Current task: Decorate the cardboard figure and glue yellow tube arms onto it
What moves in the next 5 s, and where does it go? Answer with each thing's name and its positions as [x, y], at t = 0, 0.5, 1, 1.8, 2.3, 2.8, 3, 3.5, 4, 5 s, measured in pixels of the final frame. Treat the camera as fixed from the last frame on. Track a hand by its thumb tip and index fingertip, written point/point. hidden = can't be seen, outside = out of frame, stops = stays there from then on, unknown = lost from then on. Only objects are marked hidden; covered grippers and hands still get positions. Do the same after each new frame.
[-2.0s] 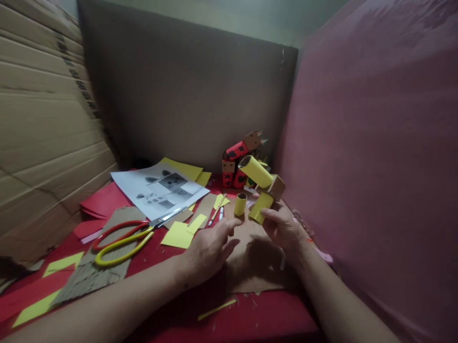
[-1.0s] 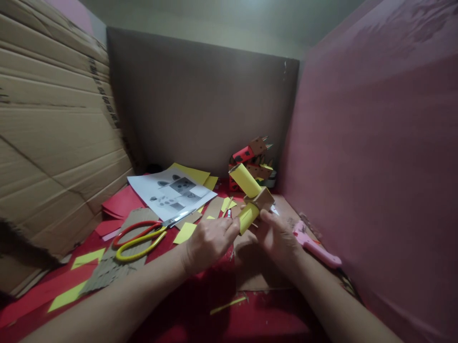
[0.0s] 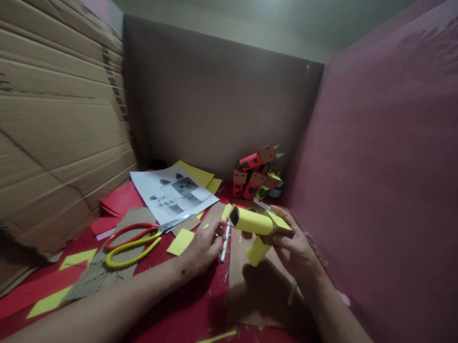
yellow cardboard tube figure: [261, 230] [263, 228] [264, 223] [268, 220] [262, 223] stops
short yellow tube: [247, 233] [247, 233] [247, 233] [245, 219] [242, 221] [240, 223] stops
left hand: [219, 237]/[229, 231] [215, 239]/[224, 230] [220, 242]/[227, 232] [250, 228]/[250, 222] unknown
right hand: [272, 237]/[273, 209] [267, 237]/[272, 214] [268, 233]/[277, 214] [267, 229]/[282, 213] [264, 233]/[273, 214] stops

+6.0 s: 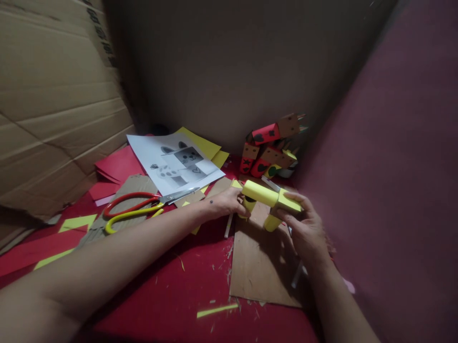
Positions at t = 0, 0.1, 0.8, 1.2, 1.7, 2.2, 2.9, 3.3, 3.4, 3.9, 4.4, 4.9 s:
yellow cardboard tube figure: [273, 202] [274, 202] [273, 201] [273, 202] [272, 202] [273, 202] [273, 201] [273, 202] [273, 202] [273, 201] [274, 201] [252, 199]
short yellow tube: [248, 203] [249, 203] [247, 201] [247, 202] [247, 202] [247, 201] [247, 201] [247, 202] [247, 202] [247, 201] [240, 213] [239, 219]
left hand: [251, 217]/[256, 207] [252, 216]/[254, 208] [256, 216]/[252, 203] [254, 217]/[252, 203] [257, 214]/[251, 207] [256, 213]/[251, 206] [255, 206]/[254, 201] unknown

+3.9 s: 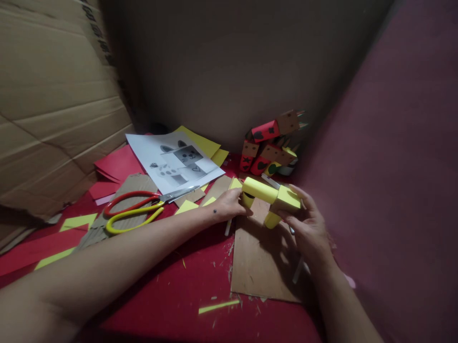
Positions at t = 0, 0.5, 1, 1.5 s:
yellow cardboard tube figure: [273, 198] [274, 198] [253, 196] [253, 196]
short yellow tube: [247, 199] [241, 211] [239, 216] [234, 220]
left hand: [255, 205]/[253, 200] [248, 229]/[247, 220] [245, 239]/[254, 220] [239, 240]/[248, 225]
right hand: [278, 211]/[288, 188] [278, 210]/[288, 189] [274, 211]/[278, 194] [256, 227]/[261, 196]

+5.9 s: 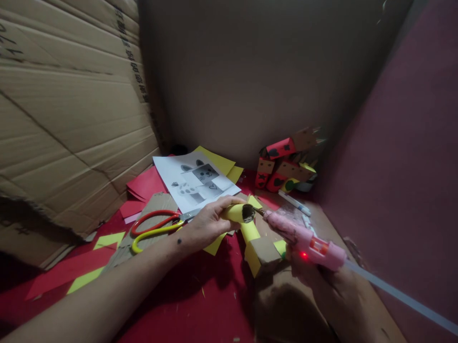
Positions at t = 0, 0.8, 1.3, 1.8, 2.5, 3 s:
pink glue gun: [308, 242] [306, 242] [304, 243] [304, 244] [302, 247] [299, 250]
left hand: [242, 226]/[249, 209] [242, 222]/[246, 208] [241, 218]/[244, 205] stops
right hand: [292, 246]/[277, 218] [290, 251]/[275, 220] [288, 252]/[274, 222] [290, 253]/[275, 223] [289, 256]/[270, 226] [287, 260]/[268, 229]

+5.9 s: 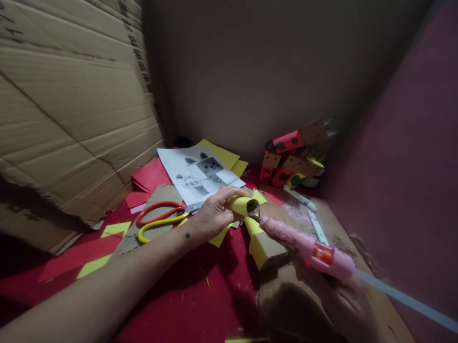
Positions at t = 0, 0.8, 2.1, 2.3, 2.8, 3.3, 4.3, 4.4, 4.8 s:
left hand: [248, 215]/[252, 202] [248, 216]/[252, 203] [249, 219]/[254, 206] [249, 220]/[254, 207] [249, 221]/[254, 209] [250, 222]/[255, 210] stops

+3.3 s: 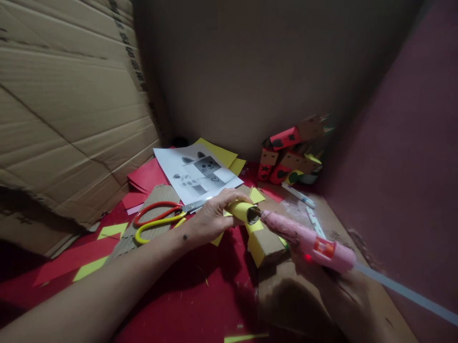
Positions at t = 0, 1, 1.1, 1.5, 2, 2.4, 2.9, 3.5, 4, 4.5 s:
right hand: [295, 258]/[280, 219] [296, 256]/[281, 219] [295, 256]/[282, 220] [295, 252]/[279, 221] [296, 252]/[282, 225] [300, 250]/[284, 219] [301, 250]/[285, 217] [301, 251]/[288, 216] [296, 250]/[286, 219] [296, 251]/[288, 229]

